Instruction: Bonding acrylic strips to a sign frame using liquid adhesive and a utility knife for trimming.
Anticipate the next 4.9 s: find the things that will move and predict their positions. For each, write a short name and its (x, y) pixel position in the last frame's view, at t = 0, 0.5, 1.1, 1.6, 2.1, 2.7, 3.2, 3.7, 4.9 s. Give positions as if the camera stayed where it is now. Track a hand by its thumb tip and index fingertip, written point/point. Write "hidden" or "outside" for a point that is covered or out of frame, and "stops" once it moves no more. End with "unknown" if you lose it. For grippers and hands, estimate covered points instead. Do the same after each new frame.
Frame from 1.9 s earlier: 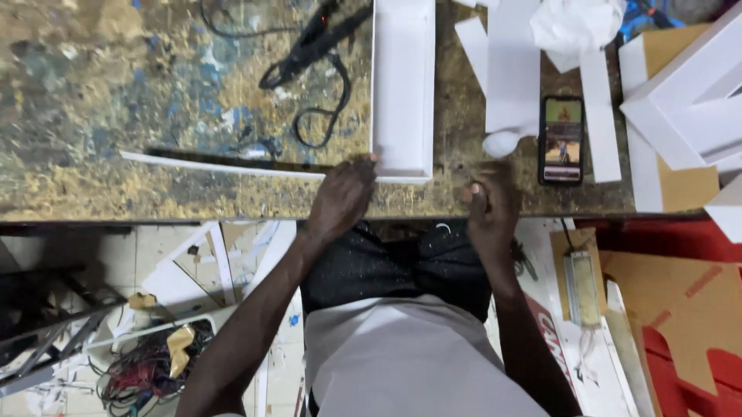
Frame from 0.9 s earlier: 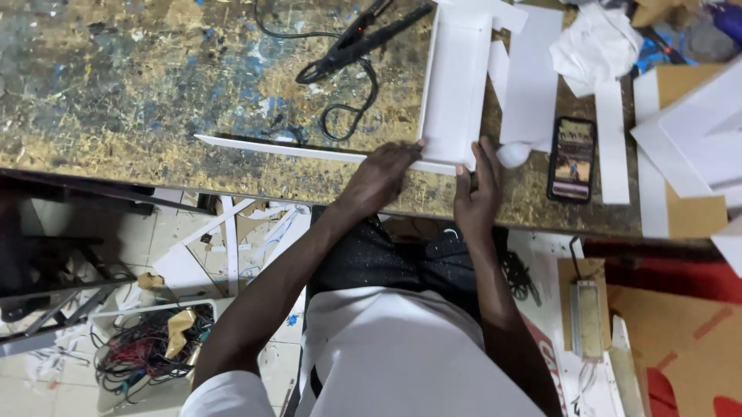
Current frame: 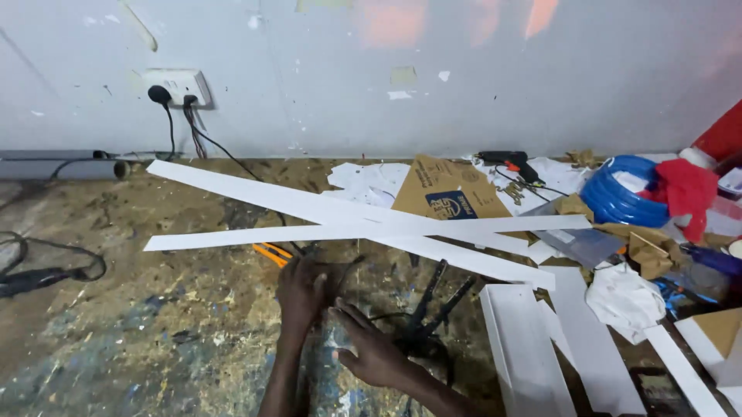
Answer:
white rectangular sign frame: (524, 351) (524, 351) (524, 351) (524, 351) (664, 415) (643, 389) (641, 390) (637, 394) (577, 341)
orange utility knife: (274, 254) (270, 224) (463, 352) outside (591, 402) outside outside outside outside
left hand: (324, 275)/(319, 263) (303, 255)/(305, 238) (471, 404)/(458, 371) outside outside/(526, 416) outside outside outside/(545, 415) outside/(542, 393)

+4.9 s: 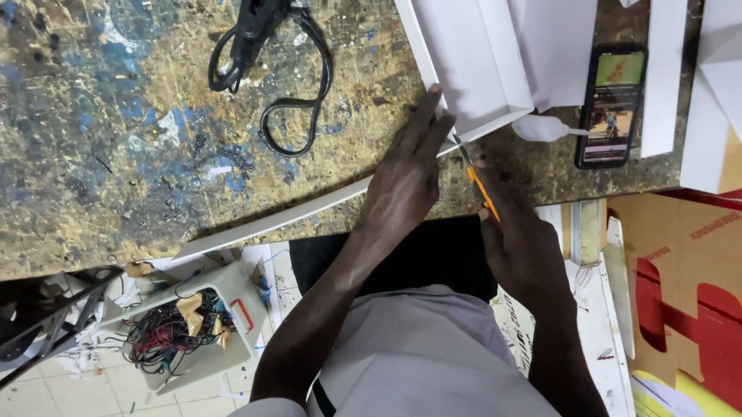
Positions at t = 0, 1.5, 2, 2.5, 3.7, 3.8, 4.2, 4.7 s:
white rectangular sign frame: (466, 52) (453, 44) (453, 45) (452, 44) (453, 41) (453, 41) (458, 42) (453, 45)
left hand: (432, 160)/(453, 120) (426, 170)/(448, 116) (427, 171)/(449, 117) (429, 172)/(448, 118) (424, 168)/(444, 112) (425, 167)/(444, 112) (422, 170)/(448, 114) (413, 188)/(436, 123)
right hand: (484, 217)/(475, 165) (474, 211)/(477, 171) (475, 217)/(487, 178) (479, 219)/(490, 180) (472, 217)/(483, 175) (471, 215)/(479, 172) (455, 193)/(471, 178) (459, 208)/(467, 179)

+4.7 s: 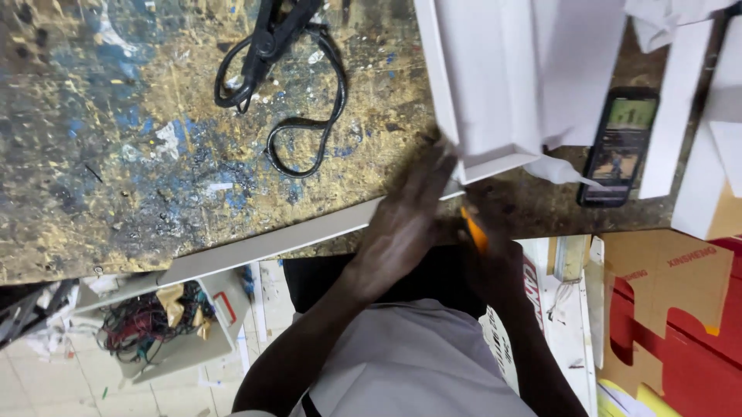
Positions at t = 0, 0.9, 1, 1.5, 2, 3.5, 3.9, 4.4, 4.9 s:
white rectangular sign frame: (481, 75) (481, 75) (481, 75) (481, 75) (481, 75) (475, 35) (472, 36) (434, 56) (480, 61)
medium white acrylic strip: (307, 232) (272, 209) (270, 208) (264, 195) (265, 199) (273, 186) (273, 201) (267, 201) (267, 201)
orange utility knife: (474, 228) (449, 242) (447, 241) (439, 227) (431, 225) (458, 230) (484, 219) (489, 224) (489, 224)
left hand: (421, 219)/(452, 160) (390, 198)/(407, 183) (394, 194)/(408, 180) (405, 176)/(396, 150) (406, 175)/(391, 147) (443, 186)/(460, 147) (450, 197)/(462, 159) (433, 215)/(437, 180) (526, 325)/(486, 217)
right hand: (463, 237)/(473, 209) (442, 249)/(442, 217) (440, 249)/(440, 215) (432, 240)/(433, 205) (430, 246)/(427, 204) (460, 254)/(440, 238) (463, 234)/(447, 221) (495, 224)/(530, 186) (567, 292)/(602, 218)

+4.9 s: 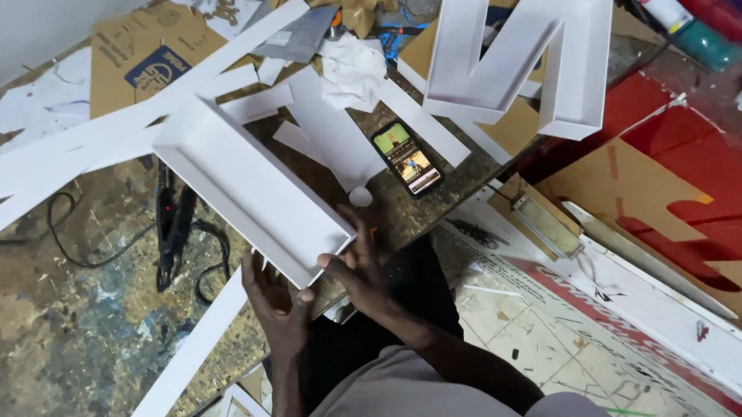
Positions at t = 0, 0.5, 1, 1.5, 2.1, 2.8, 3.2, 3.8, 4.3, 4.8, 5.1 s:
white rectangular sign frame: (255, 191) (454, 110) (495, 52) stops
medium white acrylic strip: (203, 342) (203, 342) (203, 342) (203, 342) (203, 342) (207, 338) (211, 323) (332, 130) (400, 120) (408, 128) (408, 128)
small white glue bottle: (361, 197) (361, 197) (361, 197) (361, 197) (380, 198) (362, 207) (303, 246) (428, 197) (479, 182) (386, 217) (333, 254)
white rectangular acrylic panel: (333, 130) (333, 130) (333, 130) (333, 130) (325, 128) (311, 145) (311, 145) (324, 150) (321, 139) (304, 160) (258, 208)
left hand: (305, 295)/(251, 255) (442, 219)/(428, 181) (403, 227)/(393, 197) (388, 213)/(374, 184) (364, 178)/(350, 159) (284, 272)/(261, 252) (275, 281)/(271, 260) (368, 204)/(365, 188) (382, 187)/(362, 165) (328, 215)/(307, 191) (285, 260)/(261, 244)
right hand: (324, 261)/(340, 211) (473, 202)/(491, 175) (507, 143)/(544, 130) (402, 200)/(406, 178) (374, 205)/(375, 187) (350, 221)/(354, 208) (294, 264)/(293, 251) (411, 206)/(415, 188) (464, 179)/(481, 154) (373, 227)/(378, 204) (321, 262)/(317, 241)

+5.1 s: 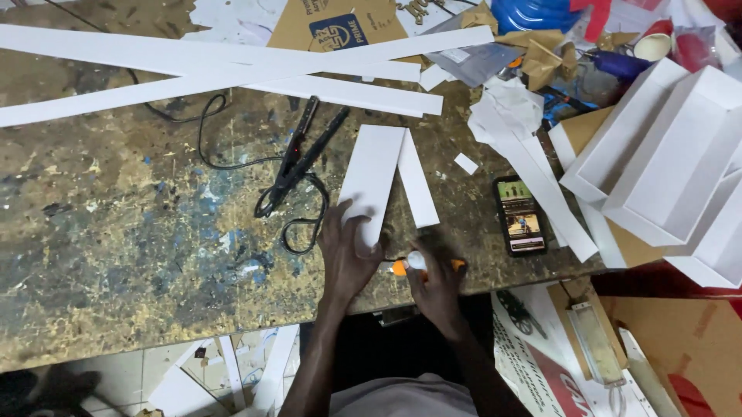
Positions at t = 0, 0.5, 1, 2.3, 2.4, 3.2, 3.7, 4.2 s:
orange utility knife: (427, 268) (455, 223) (445, 190) stops
small white glue bottle: (416, 261) (450, 196) (425, 215) (412, 208) (409, 207) (420, 196) stops
white rectangular acrylic panel: (371, 185) (357, 191) (373, 218) (384, 247) (379, 247) (386, 256) stops
short white acrylic strip: (417, 180) (417, 167) (415, 148) (415, 148) (415, 148) (415, 148) (400, 148) (410, 148)
long white acrylic strip: (197, 64) (197, 64) (197, 64) (197, 64) (197, 64) (197, 64) (176, 45) (213, 63)
left hand: (378, 244)/(369, 219) (368, 252)/(359, 229) (402, 278)/(389, 250) (341, 240)/(327, 223) (338, 239)/(327, 224) (386, 157)/(377, 138) (378, 154)/(373, 146) (365, 143)/(364, 137)
right hand: (406, 262)/(413, 242) (449, 199)/(453, 183) (412, 221)/(419, 207) (403, 213)/(405, 199) (400, 210)/(404, 197) (454, 175)/(458, 166) (413, 122)/(423, 95) (462, 144)/(469, 121)

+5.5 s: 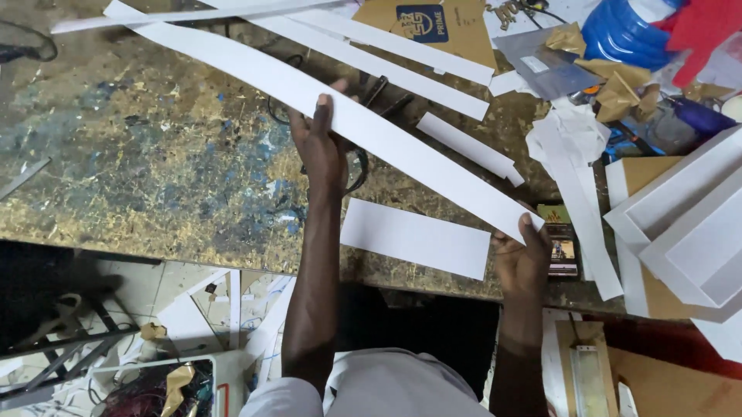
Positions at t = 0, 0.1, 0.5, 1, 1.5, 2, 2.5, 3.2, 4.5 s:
long white acrylic strip: (319, 102) (309, 114) (241, 160) (254, 144) (267, 155) (275, 167) (287, 150) (296, 168) (307, 179)
left hand: (325, 97)/(306, 82) (318, 117)/(308, 103) (266, 170)/(262, 155) (336, 180)/(335, 160) (330, 195)/(320, 162) (352, 192)/(352, 181) (357, 183)/(360, 177) (371, 196)/(375, 170) (361, 210)/(363, 180)
right hand: (524, 214)/(519, 212) (509, 213)/(508, 207) (493, 213)/(495, 203) (481, 246)/(495, 249) (475, 254)/(491, 244) (501, 237)/(502, 226) (509, 230)/(508, 220) (489, 267)/(492, 271) (474, 286)/(511, 233)

